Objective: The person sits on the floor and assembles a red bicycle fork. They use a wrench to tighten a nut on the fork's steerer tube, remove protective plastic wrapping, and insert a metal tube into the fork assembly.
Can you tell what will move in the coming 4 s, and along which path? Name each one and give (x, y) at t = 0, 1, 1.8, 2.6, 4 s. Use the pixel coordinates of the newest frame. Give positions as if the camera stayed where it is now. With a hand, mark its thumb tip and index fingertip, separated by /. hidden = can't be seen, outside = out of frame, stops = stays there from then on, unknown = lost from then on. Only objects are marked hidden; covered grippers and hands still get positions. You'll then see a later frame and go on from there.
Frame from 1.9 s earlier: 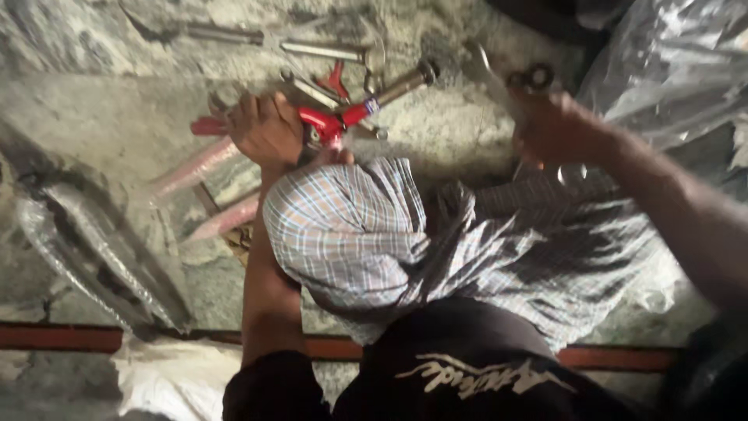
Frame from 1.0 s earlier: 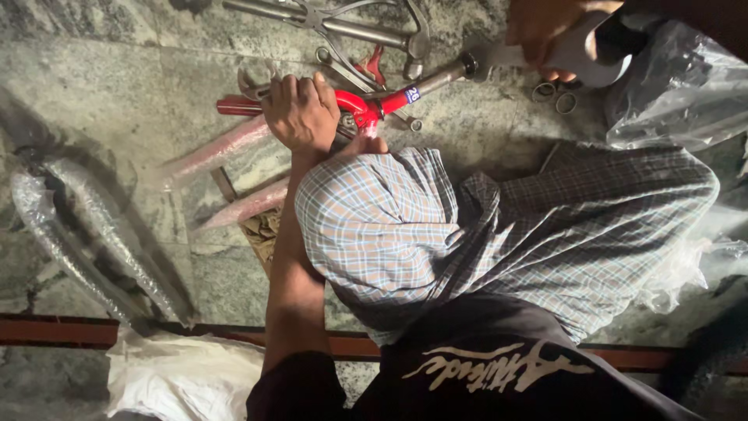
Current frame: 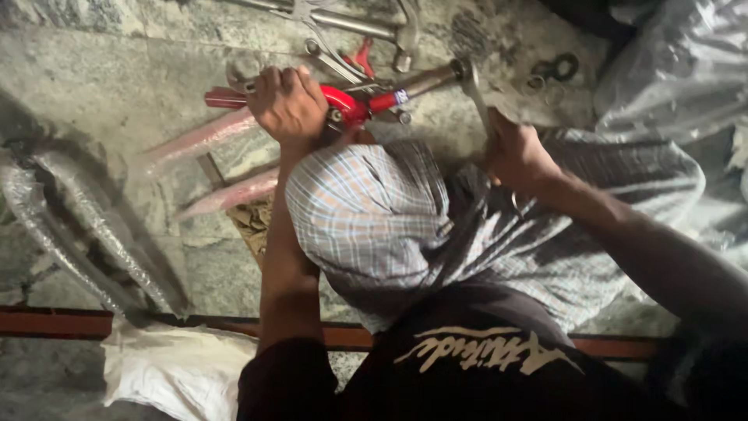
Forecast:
red bicycle fork: (351, 110) (349, 108) (343, 92) (331, 103) (300, 90)
large silver open-ended wrench: (489, 126) (516, 40) (484, 112) (476, 140) (467, 20)
dark metal headset nut: (464, 70) (454, 69) (464, 61) (443, 74) (449, 38)
left hand: (301, 67)/(295, 81) (301, 63)/(296, 75) (301, 46)/(293, 60) (424, 66)/(419, 53) (423, 60)/(421, 45)
right hand: (479, 154)/(484, 131) (519, 38)/(515, 27) (476, 138)/(480, 102) (459, 134)/(459, 94) (446, 37)/(442, 23)

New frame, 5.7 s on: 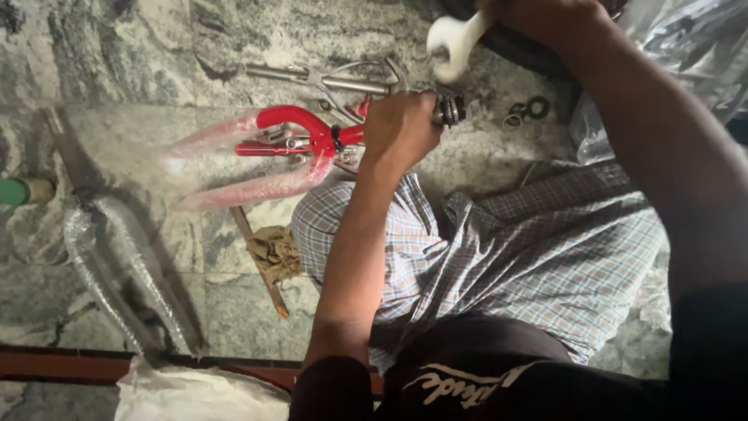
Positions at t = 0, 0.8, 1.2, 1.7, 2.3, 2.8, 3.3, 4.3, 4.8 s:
red bicycle fork: (321, 139) (340, 142) (352, 145) (355, 146) (355, 147) (360, 147) (359, 148) (366, 147) (368, 146)
large silver open-ended wrench: (478, 23) (453, 159) stops
dark metal headset nut: (458, 109) (462, 120) (472, 129) (477, 134) (469, 137) (472, 135) (482, 136) (487, 147) (523, 119)
left hand: (430, 119)/(428, 108) (436, 131)/(432, 120) (438, 136)/(439, 128) (437, 141)/(437, 131) (437, 142)/(438, 132) (442, 143)/(441, 133) (460, 143)/(441, 126) (465, 156)/(450, 135) (474, 151)/(451, 130)
right hand: (484, 21)/(506, 7) (483, 110)/(472, 119) (475, 126)/(468, 121) (484, 122)/(471, 112) (469, 139)/(460, 124) (476, 128)/(467, 121) (491, 105)/(469, 120) (478, 133)/(470, 122) (520, 114)/(516, 104)

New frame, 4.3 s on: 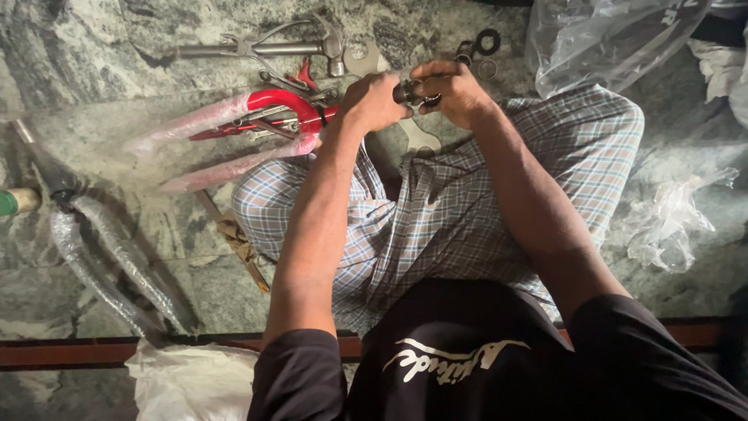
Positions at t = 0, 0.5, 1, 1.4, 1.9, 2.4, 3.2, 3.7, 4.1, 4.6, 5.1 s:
dark metal headset nut: (428, 101) (470, 64) (455, 70) (445, 72) stops
thin silver washer ring: (411, 101) (423, 95) (423, 90) (421, 93) hidden hidden hidden hidden hidden hidden hidden
left hand: (411, 114)/(395, 94) (419, 107)/(396, 88) (413, 108)/(397, 88) (407, 107)/(395, 89) (401, 104)/(394, 92) (400, 108)/(398, 96) (401, 111)/(399, 98) (382, 112)/(380, 103) (377, 111)/(377, 106) (375, 120)/(377, 113) (384, 121)/(385, 119)
right hand: (419, 87)/(412, 77) (471, 59)/(466, 49) (466, 59)/(463, 47) (461, 55)/(458, 49) (408, 80)/(410, 101) (407, 80)/(407, 97) (406, 84)/(406, 99) (404, 85)/(405, 103) (402, 92)/(399, 101) (399, 110)/(398, 118) (410, 141)/(408, 118)

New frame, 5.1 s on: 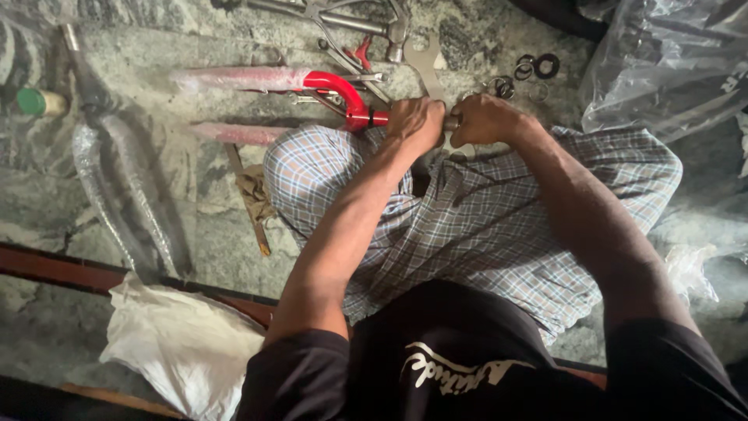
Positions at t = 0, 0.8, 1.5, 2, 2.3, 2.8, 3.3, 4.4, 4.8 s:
red bicycle fork: (355, 110) (353, 105) (333, 64) (327, 65) (328, 65) (329, 67) (327, 67) (327, 61) (338, 68)
large silver open-ended wrench: (436, 96) (436, 96) (443, 95) (490, 75) (495, 76) (476, 87) (465, 95) (457, 117) (434, 135)
left hand: (433, 120)/(435, 119) (431, 101)/(434, 99) (429, 60)/(440, 24) (420, 60)/(438, 24) (423, 60)/(437, 24) (424, 55)/(436, 26) (423, 58)/(436, 23) (423, 51)/(437, 17) (429, 43)/(432, 34)
right hand: (455, 145)/(457, 123) (455, 124)/(456, 90) (438, 122)/(446, 99) (474, 102)/(474, 99) (476, 112)/(480, 93) (469, 114)/(471, 88) (469, 122)/(467, 94) (452, 140)/(450, 121) (435, 161)/(433, 112)

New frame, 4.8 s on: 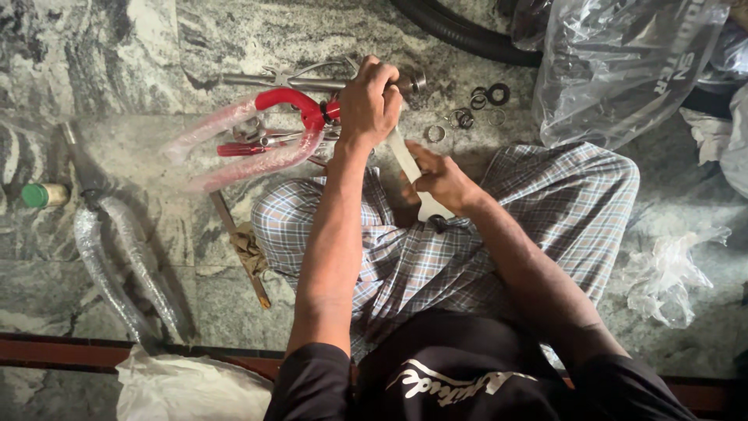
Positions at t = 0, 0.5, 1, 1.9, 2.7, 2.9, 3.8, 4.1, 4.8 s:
red bicycle fork: (313, 116) (317, 116) (316, 122) (316, 117) (314, 121) (314, 124) (306, 137) (303, 127) (355, 69)
large silver open-ended wrench: (408, 164) (424, 147) (435, 161) (411, 180) (458, 137) (410, 174) (368, 166) stops
left hand: (392, 84)/(393, 76) (397, 87)/(397, 79) (396, 86)/(395, 80) (397, 82)/(398, 79) (391, 80)/(392, 76) (390, 82)/(390, 78) (346, 141)/(363, 140) (329, 117)/(339, 129) (387, 78)/(390, 79)
right hand: (415, 187)/(407, 143) (419, 179)/(411, 139) (437, 183)/(430, 152) (414, 194)/(402, 168) (445, 174)/(440, 164) (409, 191)/(404, 180) (408, 135)/(408, 127) (399, 168)/(402, 153) (419, 144)/(403, 167)

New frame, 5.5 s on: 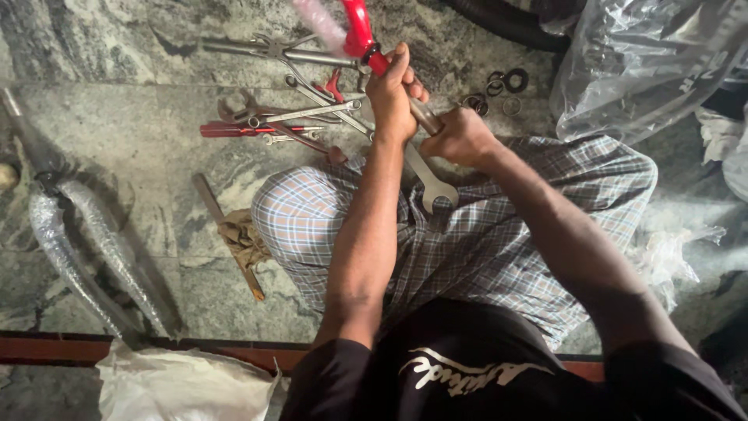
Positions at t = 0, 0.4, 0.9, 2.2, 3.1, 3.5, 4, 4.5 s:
red bicycle fork: (360, 42) (330, 37) (297, 26) (317, 41) (331, 43) (334, 39) (339, 34) (303, 32)
large silver open-ended wrench: (415, 160) (415, 160) (417, 167) (434, 139) (417, 165) (432, 167) (421, 145) (416, 151)
left hand: (403, 46)/(403, 49) (375, 18)/(367, 22) (333, 21)/(347, 41) (355, 30)/(363, 38) (368, 41)/(377, 44) (374, 43)/(378, 47) (384, 44)/(384, 45) (354, 24)/(345, 42)
right hand: (427, 142)/(441, 143) (402, 147)/(419, 109) (399, 163)/(408, 137) (466, 131)/(467, 120) (466, 125)/(457, 123) (459, 138)/(458, 135) (457, 118)/(456, 111) (417, 138)/(414, 129)

